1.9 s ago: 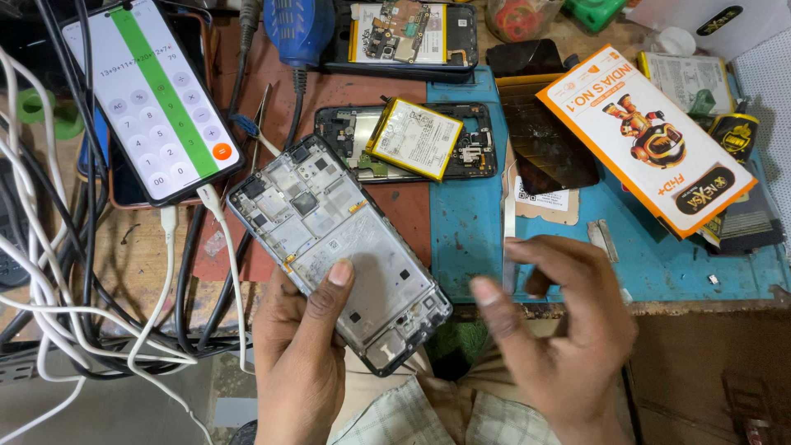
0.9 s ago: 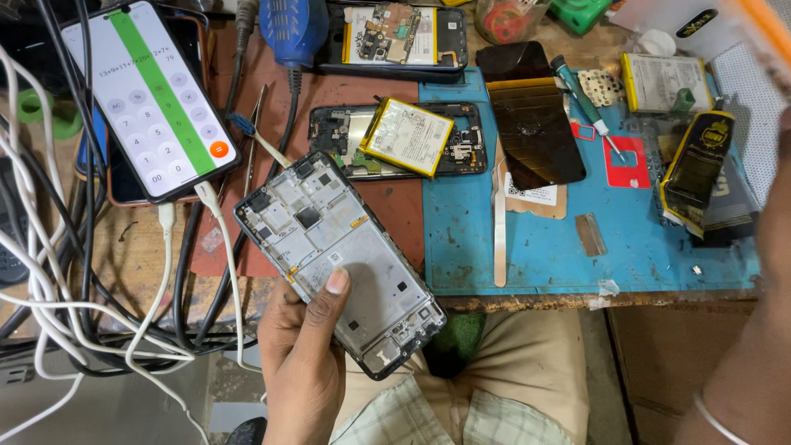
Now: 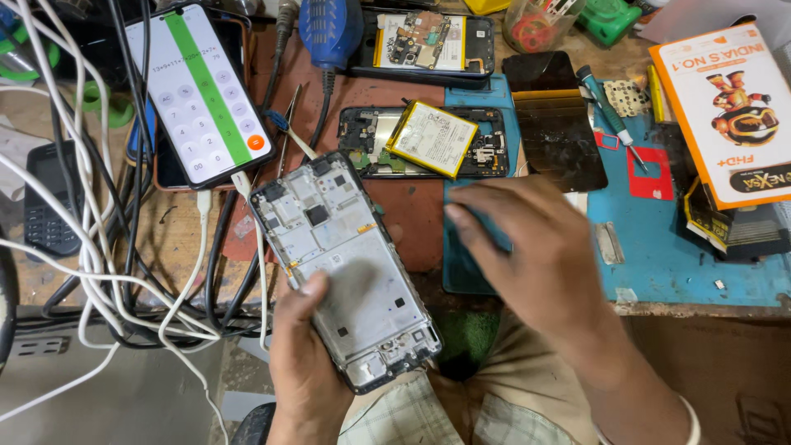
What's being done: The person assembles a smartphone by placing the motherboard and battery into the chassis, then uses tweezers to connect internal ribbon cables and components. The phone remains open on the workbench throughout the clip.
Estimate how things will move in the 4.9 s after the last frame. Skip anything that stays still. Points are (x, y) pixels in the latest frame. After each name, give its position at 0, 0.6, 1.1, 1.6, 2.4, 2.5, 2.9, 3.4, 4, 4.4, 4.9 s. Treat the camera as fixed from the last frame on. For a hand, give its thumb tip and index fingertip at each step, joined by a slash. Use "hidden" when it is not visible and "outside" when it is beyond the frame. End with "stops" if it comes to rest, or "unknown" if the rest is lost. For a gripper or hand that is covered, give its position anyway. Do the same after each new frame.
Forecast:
smartphone chassis, silver inside and black on the reverse: (345, 271) (259, 244) (320, 239) (341, 223) (331, 231) (349, 228) (381, 240) (383, 242) (363, 226) (354, 228) (361, 263)
white and teal toothbrush: (308, 152) (327, 175) (457, 171) (516, 288) (463, 318) (489, 281) (415, 186) (427, 193) (445, 385) (373, 307) (658, 200)
left hand: (309, 277)/(341, 242) (170, 262)/(274, 193) (272, 229)/(300, 187) (248, 218)/(333, 153) (232, 242)/(327, 167) (257, 230)/(348, 162) (300, 219)/(369, 184) (303, 227)/(353, 183) (277, 214)/(364, 168) (270, 220)/(368, 171) (308, 233)/(356, 164)
right hand: (453, 214)/(458, 192) (368, 216)/(365, 183) (507, 217)/(500, 182) (542, 292)/(534, 263) (486, 312)/(504, 290) (494, 282)/(517, 263) (421, 208)/(441, 191) (435, 218)/(451, 208) (446, 399)/(452, 381) (393, 322)/(404, 302) (680, 244)/(692, 228)

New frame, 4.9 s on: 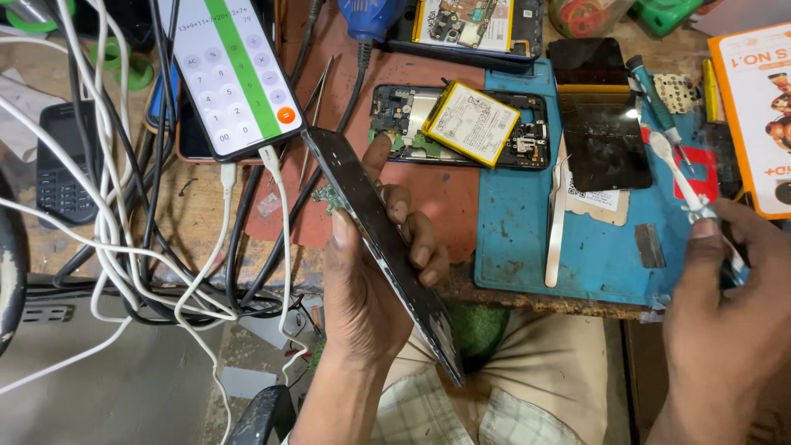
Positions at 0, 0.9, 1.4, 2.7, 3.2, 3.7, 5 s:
smartphone chassis, silver inside and black on the reverse: (383, 251) (450, 224) (439, 208) (461, 197) (459, 199) (450, 200) (435, 202)
curved metal tweezers: (556, 216) (687, 257) hidden (543, 210) (575, 210) (483, 197) (487, 191)
left hand: (333, 217)/(382, 147) (434, 212)/(398, 174) (427, 210)/(393, 169) (371, 246)/(364, 209) (373, 247)/(366, 231) (388, 260)/(372, 236) (380, 253)/(376, 235)
right hand: (707, 250)/(721, 235) (692, 267)/(699, 266) (467, 300)/(531, 191) (504, 257)/(521, 160) (625, 181)/(554, 200) (443, 206)/(450, 177) (442, 193)/(449, 180)

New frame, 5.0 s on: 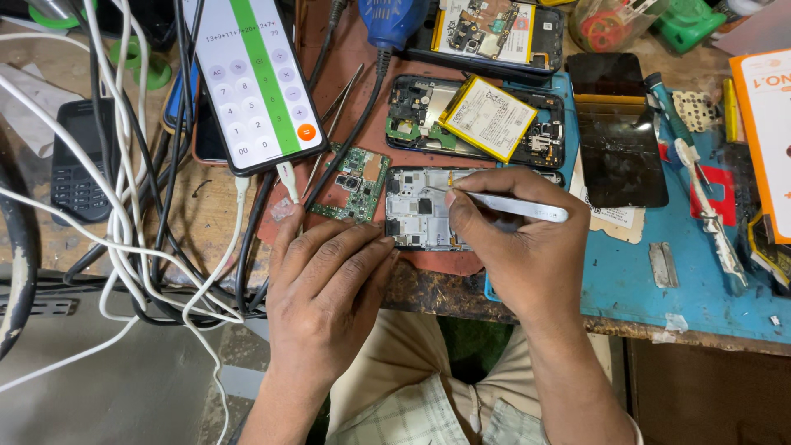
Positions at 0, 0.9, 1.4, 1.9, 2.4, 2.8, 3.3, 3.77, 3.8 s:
smartphone chassis, silver inside and black on the reverse: (445, 210) (426, 212) (435, 207) (433, 199) (478, 186) (478, 187) (479, 184) (436, 180) (432, 179)
curved metal tweezers: (501, 203) (483, 193) (518, 197) (483, 216) (468, 226) (471, 235) (472, 234) (469, 216) (469, 215)
left hand: (387, 259)/(384, 241) (412, 279)/(397, 242) (396, 265)/(398, 239) stops
right hand: (451, 201)/(459, 189) (437, 187)/(445, 177) (460, 187)/(470, 174) (444, 215)/(448, 183) (438, 231)/(439, 200) (426, 247)/(426, 212) (431, 242)/(427, 211) (426, 222)/(420, 195) (424, 221)/(418, 195)

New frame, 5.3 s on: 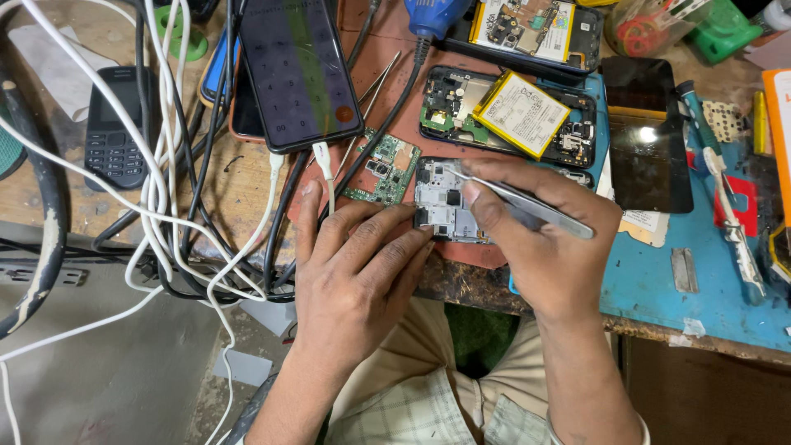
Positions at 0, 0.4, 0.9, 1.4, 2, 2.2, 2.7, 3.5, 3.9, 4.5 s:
smartphone chassis, silver inside and black on the reverse: (455, 203) (505, 203) (504, 202) (517, 243) (504, 206) (511, 203) (515, 206) stops
curved metal tweezers: (522, 201) (593, 265) (498, 237) (533, 268) (590, 228) (538, 258) (506, 281) (536, 289) (502, 294) (486, 317)
left hand: (421, 252)/(424, 232) (420, 253)/(423, 233) (419, 247)/(415, 222) (454, 290)/(413, 182) (467, 272)/(408, 137) (465, 273)/(382, 121) (461, 280)/(366, 125) (462, 287)/(387, 140) (455, 288)/(384, 142) (439, 295)/(379, 147)
right hand: (473, 193)/(483, 168) (583, 275)/(548, 232) (492, 270)/(486, 247) (510, 295)/(512, 273) (551, 227)/(567, 200) (507, 244)/(535, 224) (459, 264)/(482, 234) (491, 274)/(506, 247) (461, 282)/(484, 250) (445, 282)/(464, 266)

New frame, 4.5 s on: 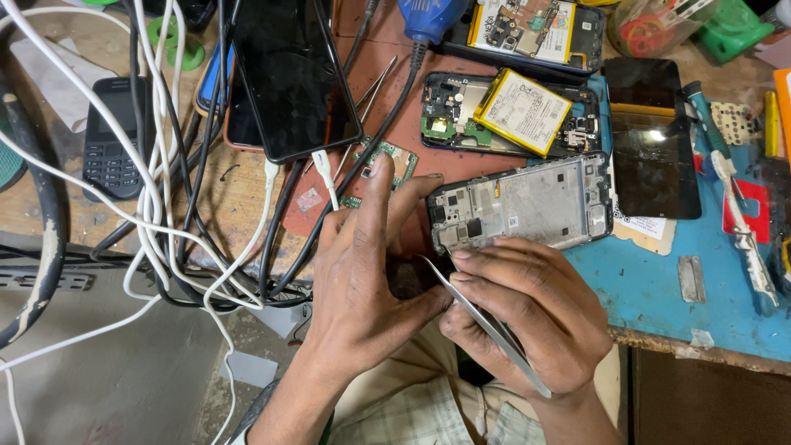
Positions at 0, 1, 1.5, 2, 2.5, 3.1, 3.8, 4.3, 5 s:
smartphone chassis, silver inside and black on the reverse: (519, 208) (521, 211) (519, 214) (524, 216) (525, 215) (514, 209) (503, 241) (507, 240) (482, 252)
curved metal tweezers: (487, 325) (486, 315) (510, 311) (504, 306) (502, 325) (509, 346) (637, 344) (636, 323) (672, 296)
left hand: (441, 301)/(377, 152) (446, 301)/(392, 162) (453, 299)/(384, 160) (454, 302)/(394, 162) (449, 307)/(397, 165) (455, 298)/(403, 165) (465, 284)/(405, 162) (457, 248)/(463, 195) (444, 235)/(454, 193)
right hand: (445, 289)/(464, 273) (450, 281)/(464, 262) (461, 280)/(472, 270) (461, 270)/(478, 261) (447, 283)/(473, 274) (463, 310)/(488, 298) (569, 288)/(620, 281) (547, 278)/(588, 266) (664, 256)/(637, 237)

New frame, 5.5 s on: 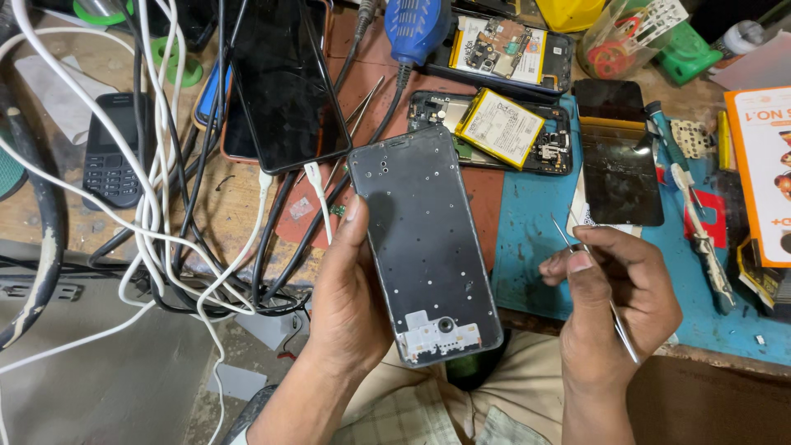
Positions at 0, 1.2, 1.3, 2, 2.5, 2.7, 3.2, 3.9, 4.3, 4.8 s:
smartphone chassis, silver inside and black on the reverse: (425, 246) (393, 236) (393, 235) (395, 239) (374, 240) (290, 255) (292, 200) (343, 212) (345, 215) (348, 218)
curved metal tweezers: (599, 290) (520, 310) (517, 305) (577, 297) (511, 231) stops
green phone motherboard: (339, 211) (339, 211) (339, 211) (339, 211) (339, 211) (339, 211) (339, 211) (396, 177) (399, 179) (456, 169)
left hand: (354, 206)/(402, 183) (316, 199)/(406, 172) (315, 200)/(406, 172) (307, 205)/(400, 173) (281, 215)/(375, 166) (186, 239)/(307, 168) (288, 190)/(243, 150) (356, 199)/(308, 144) (354, 207)/(304, 148) (348, 205)/(304, 144)
right hand: (581, 257)/(582, 248) (480, 293)/(490, 269) (477, 288)/(485, 266) (544, 272)/(552, 257) (499, 273)/(502, 239) (490, 271)/(503, 233) (395, 213)/(398, 155) (422, 208)/(408, 132) (425, 185)/(403, 146) (508, 158)/(506, 125)

